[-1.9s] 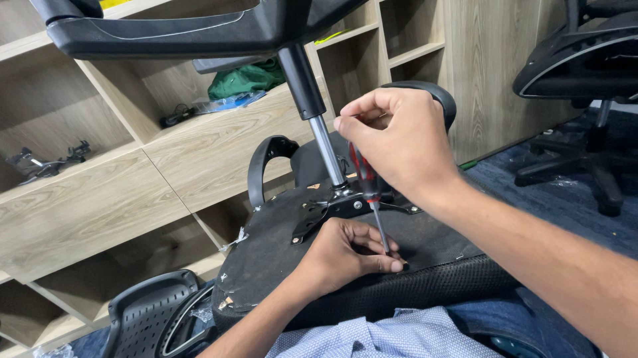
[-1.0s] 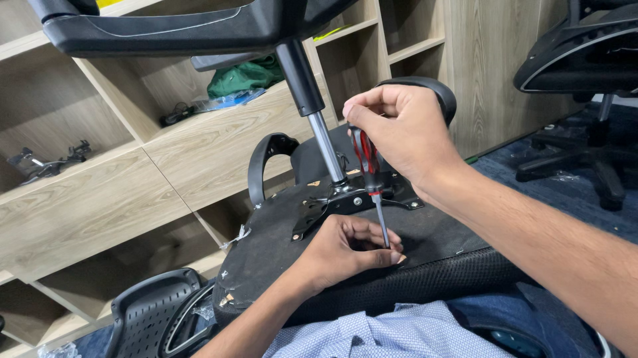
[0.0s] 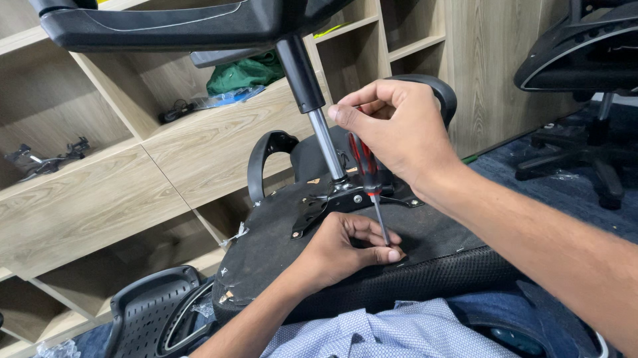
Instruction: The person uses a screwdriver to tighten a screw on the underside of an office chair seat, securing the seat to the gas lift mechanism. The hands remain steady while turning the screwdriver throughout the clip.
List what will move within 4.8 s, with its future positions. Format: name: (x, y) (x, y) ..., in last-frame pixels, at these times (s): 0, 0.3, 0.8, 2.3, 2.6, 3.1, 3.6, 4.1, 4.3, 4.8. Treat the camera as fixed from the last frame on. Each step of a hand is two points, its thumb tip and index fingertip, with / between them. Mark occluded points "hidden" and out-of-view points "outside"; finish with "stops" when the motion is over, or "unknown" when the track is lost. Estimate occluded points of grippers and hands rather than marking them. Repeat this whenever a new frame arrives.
right hand: (335, 114)/(340, 113) (336, 108)/(331, 110) (335, 114)/(335, 111) (342, 111)/(339, 100) (324, 116)/(330, 110) (342, 100)/(335, 105) (337, 108)/(331, 104) (328, 113)/(328, 108) (331, 112)/(325, 109) (323, 119)/(328, 109)

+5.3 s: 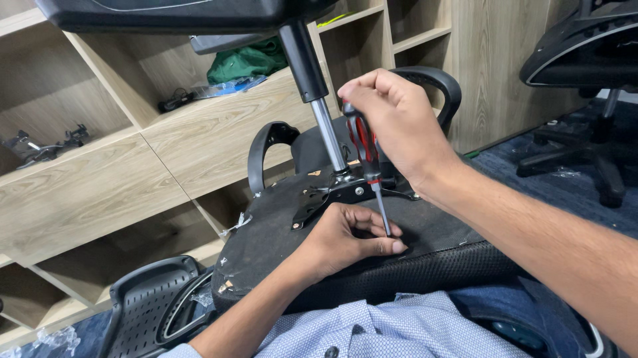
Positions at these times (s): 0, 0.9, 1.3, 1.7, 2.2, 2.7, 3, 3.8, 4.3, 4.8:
right hand: (351, 92)/(340, 97) (343, 101)/(339, 95) (331, 108)/(336, 97) (355, 95)/(345, 91) (340, 104)/(336, 99) (331, 107)/(340, 101) (343, 100)/(338, 97) (350, 100)/(349, 89) (344, 102)/(346, 94) (339, 102)/(347, 96)

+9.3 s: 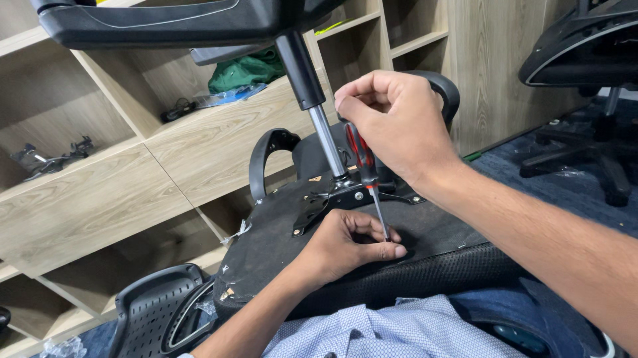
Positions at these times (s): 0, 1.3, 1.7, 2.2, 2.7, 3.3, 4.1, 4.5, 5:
right hand: (340, 103)/(337, 104) (332, 104)/(333, 104) (336, 101)/(331, 101) (330, 105)/(328, 104) (326, 113)/(335, 106) (331, 103)/(329, 104) (329, 101)/(328, 108) (337, 97)/(327, 100) (330, 103)/(328, 100)

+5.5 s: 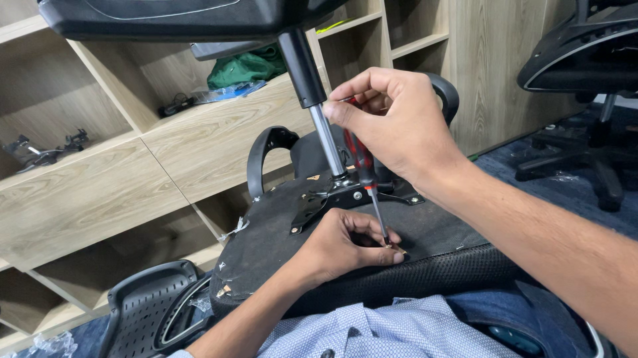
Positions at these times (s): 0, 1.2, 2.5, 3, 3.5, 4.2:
left hand: (397, 257)/(398, 245) (395, 254)/(395, 246) (367, 237)/(383, 214) (369, 241)/(384, 217) (383, 241)/(383, 230) (384, 245)/(388, 234)

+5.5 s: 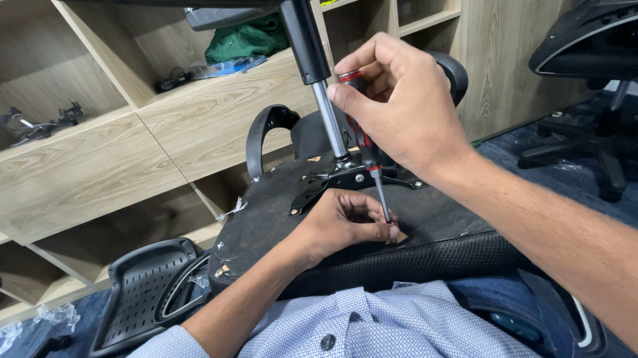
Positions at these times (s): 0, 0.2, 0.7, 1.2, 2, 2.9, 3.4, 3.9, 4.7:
left hand: (390, 233)/(393, 224) (389, 232)/(392, 223) (390, 231)/(391, 225) (390, 232)/(389, 226) (394, 240)/(389, 234) stops
right hand: (336, 91)/(345, 81) (334, 76)/(339, 71) (337, 75)/(341, 73) (335, 84)/(339, 81) (332, 82)/(335, 75) (342, 79)/(339, 78) (343, 76)/(338, 78) (343, 80)/(340, 80) (329, 89)/(341, 79)

